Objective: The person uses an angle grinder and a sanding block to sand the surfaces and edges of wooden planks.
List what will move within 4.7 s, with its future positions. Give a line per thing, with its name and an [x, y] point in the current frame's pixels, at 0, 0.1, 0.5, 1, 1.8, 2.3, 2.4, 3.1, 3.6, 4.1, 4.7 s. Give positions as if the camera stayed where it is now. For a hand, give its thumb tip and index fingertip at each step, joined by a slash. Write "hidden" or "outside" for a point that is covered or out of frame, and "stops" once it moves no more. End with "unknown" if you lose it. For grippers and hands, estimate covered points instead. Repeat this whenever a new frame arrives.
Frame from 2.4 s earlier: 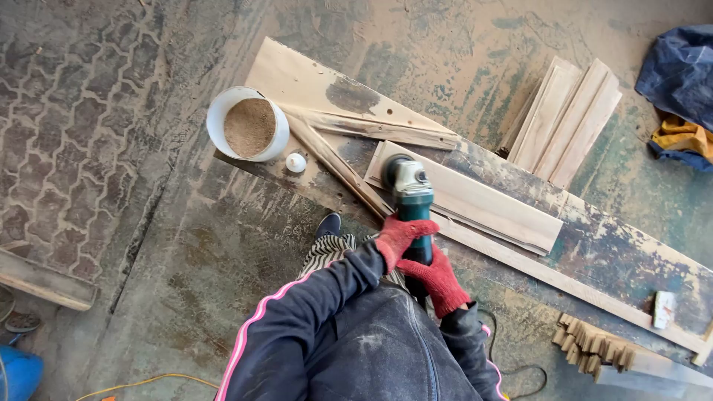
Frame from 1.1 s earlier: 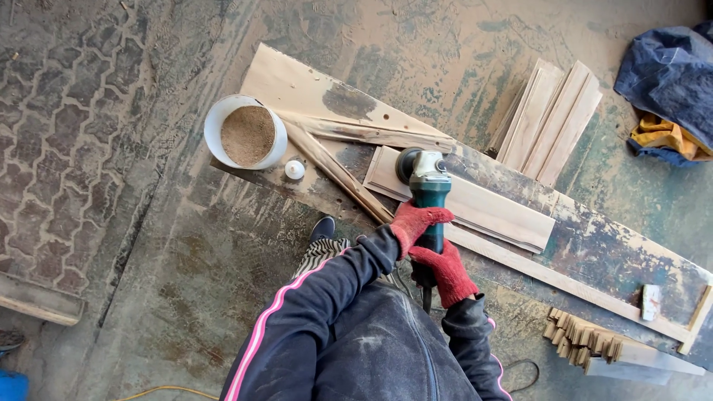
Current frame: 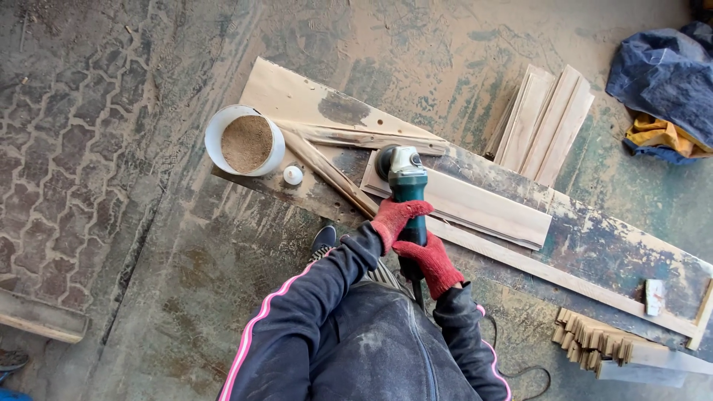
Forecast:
teal angle grinder: [409, 204] [419, 209] [443, 220] [396, 206] [418, 200] [429, 206] [434, 208] [409, 208] [451, 217] [393, 198] [452, 219]
left hand: [427, 209]/[414, 203] [437, 216]/[425, 208] [462, 232]/[449, 222] [421, 212]/[407, 204] [438, 206]/[423, 200] [453, 214]/[438, 207] [455, 219]/[442, 211] [430, 214]/[416, 208] [472, 227]/[457, 218] [412, 203]/[399, 198] [469, 230]/[455, 220]
right hand: [391, 249]/[404, 245] [399, 253]/[412, 250] [412, 262]/[423, 257] [378, 254]/[392, 243] [397, 245]/[411, 241] [405, 246]/[418, 245] [407, 250]/[420, 248] [390, 251]/[404, 246] [422, 256]/[433, 256] [378, 245]/[392, 237] [433, 249]/[437, 250]

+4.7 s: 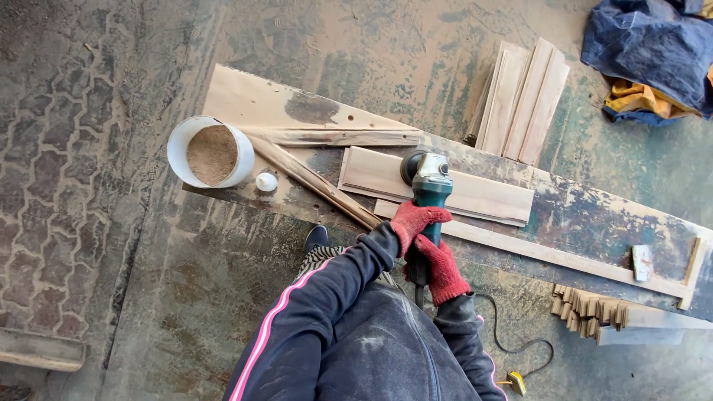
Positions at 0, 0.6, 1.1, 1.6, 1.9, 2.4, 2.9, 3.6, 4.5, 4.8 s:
teal angle grinder: [429, 208] [381, 202] [409, 208] [418, 208] [389, 200] [427, 215] [388, 218] [386, 217] [399, 218] [383, 213]
left hand: [448, 217]/[434, 208] [404, 195]/[395, 193] [433, 209]/[422, 201] [438, 208]/[428, 202] [410, 198]/[399, 192] [449, 218]/[439, 211] [414, 220]/[401, 210] [416, 216]/[401, 209] [423, 216]/[409, 207] [409, 209]/[396, 202]
right hand: [410, 241]/[415, 241] [378, 239]/[386, 239] [394, 240]/[400, 243] [402, 242]/[408, 243] [377, 238]/[387, 238] [408, 249]/[415, 252] [378, 258]/[386, 255] [382, 259]/[390, 256] [385, 255]/[396, 257] [375, 252]/[386, 250]

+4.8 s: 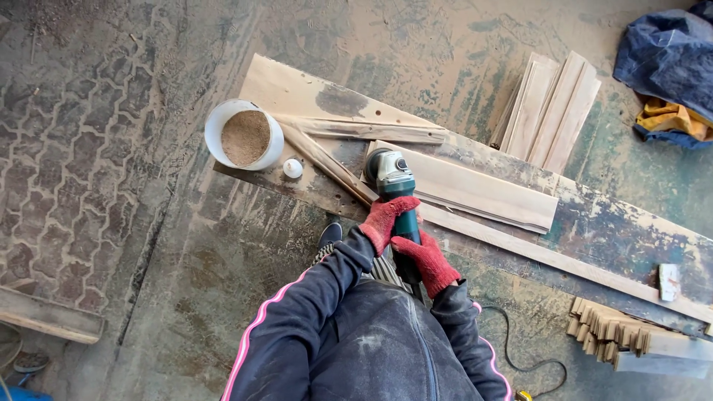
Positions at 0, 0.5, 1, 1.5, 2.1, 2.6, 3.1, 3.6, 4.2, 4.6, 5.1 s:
teal angle grinder: [399, 206] [465, 236] [416, 218] [471, 231] [433, 223] [409, 211] [436, 214] [395, 200] [457, 229] [416, 228] [458, 244]
left hand: [425, 204]/[412, 198] [483, 243]/[470, 232] [443, 223]/[427, 215] [489, 241]/[475, 231] [457, 231]/[444, 221] [434, 213]/[419, 206] [455, 217]/[441, 209] [420, 198]/[406, 194] [478, 240]/[464, 229] [443, 231]/[427, 222] [480, 255]/[467, 242]
right hand: [390, 243]/[399, 242] [441, 265]/[442, 270] [398, 258]/[410, 257] [446, 261]/[450, 265] [413, 259]/[420, 256] [395, 248]/[405, 246] [416, 246]/[423, 246] [387, 236]/[395, 236] [430, 262]/[435, 263] [401, 267]/[409, 261] [432, 273]/[437, 274]

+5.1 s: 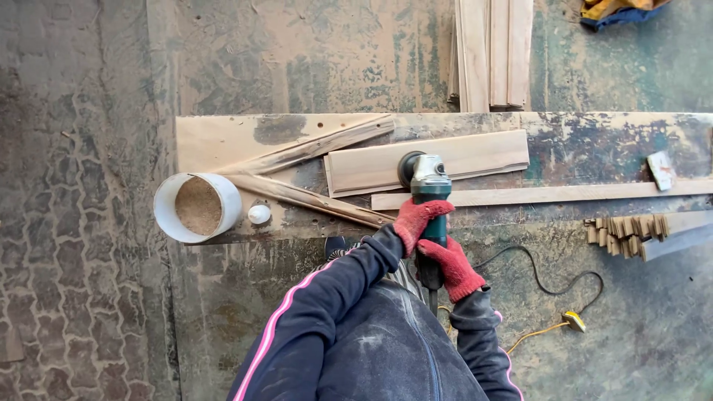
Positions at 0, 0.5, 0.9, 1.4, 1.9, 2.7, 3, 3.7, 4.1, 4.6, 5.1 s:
teal angle grinder: [430, 208] [387, 208] [393, 205] [402, 200] [550, 232] [683, 214] [658, 197] [659, 163] [679, 166] stops
wide grooved wooden plank: [427, 163] [427, 163] [427, 163] [427, 163] [427, 163] [438, 133] [388, 151] [500, 169] [491, 176] [515, 174] [517, 180]
white sanding block: [662, 170] [662, 170] [662, 170] [662, 170] [662, 170] [662, 170] [662, 170] [662, 170] [681, 150] [672, 115] [665, 106]
left hand: [453, 210]/[440, 201] [417, 204]/[403, 198] [421, 205]/[410, 197] [416, 193]/[404, 192] [564, 259]/[541, 235] [540, 149]/[538, 116] [479, 166]/[457, 117] [567, 177]/[548, 139] [532, 158]/[505, 127] [529, 146]/[509, 125] [517, 146]/[505, 128]
right hand: [413, 246]/[422, 244] [381, 249]/[390, 244] [382, 245]/[391, 240] [387, 234]/[394, 230] [502, 268]/[515, 259] [636, 237]/[644, 233] [620, 216]/[634, 218] [637, 182]/[654, 175] [590, 184]/[601, 170] [578, 156]/[590, 144] [575, 154]/[591, 141]

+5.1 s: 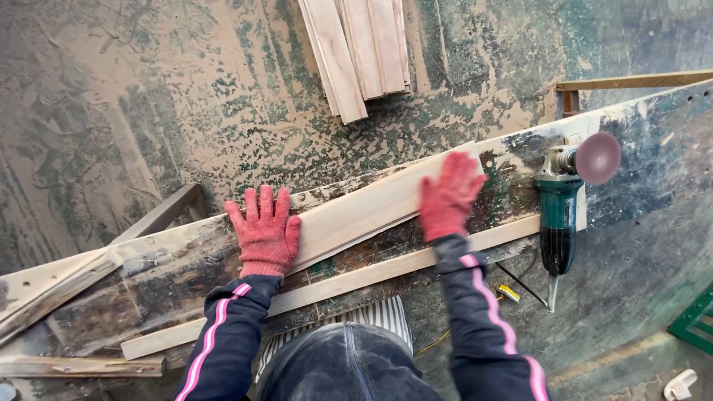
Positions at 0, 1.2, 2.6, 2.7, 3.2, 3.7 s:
white sanding block: [456, 173] [437, 182] [473, 210] [366, 242] [362, 241] [390, 214]
right hand: [425, 179]/[452, 153] [407, 197]/[423, 168] [434, 218]/[458, 199] [350, 257]/[367, 222] [352, 254]/[363, 222] [413, 205]/[394, 195]

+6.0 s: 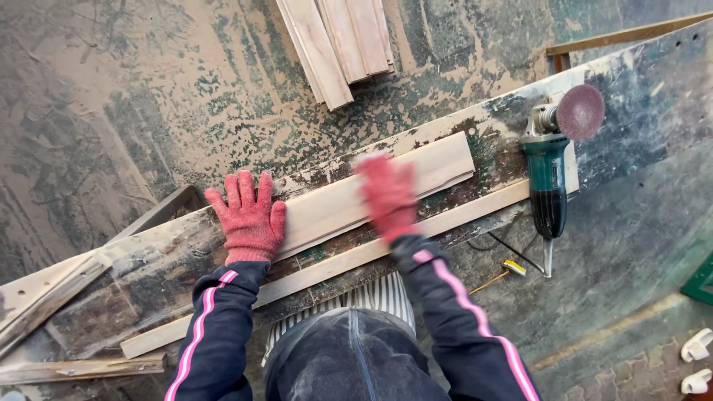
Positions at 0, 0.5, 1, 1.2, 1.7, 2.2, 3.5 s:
wide grooved wooden plank: [358, 198] [357, 197] [356, 194] [352, 188] [340, 200] [360, 134] [348, 177]
white sanding block: [375, 172] [454, 169] [462, 164] [351, 207] [449, 191] [486, 209] [368, 175]
left hand: [284, 200]/[265, 174] [286, 199]/[269, 173] [278, 199]/[259, 173] [278, 197]/[260, 171] [334, 212]/[321, 166] [355, 168]/[342, 165] [299, 194]/[287, 164]
right hand: [394, 171]/[375, 158] [426, 175]/[435, 153] [436, 173]/[444, 152] [345, 216]/[352, 187] [465, 192]/[447, 178] [526, 216]/[499, 205] [339, 207]/[354, 173]

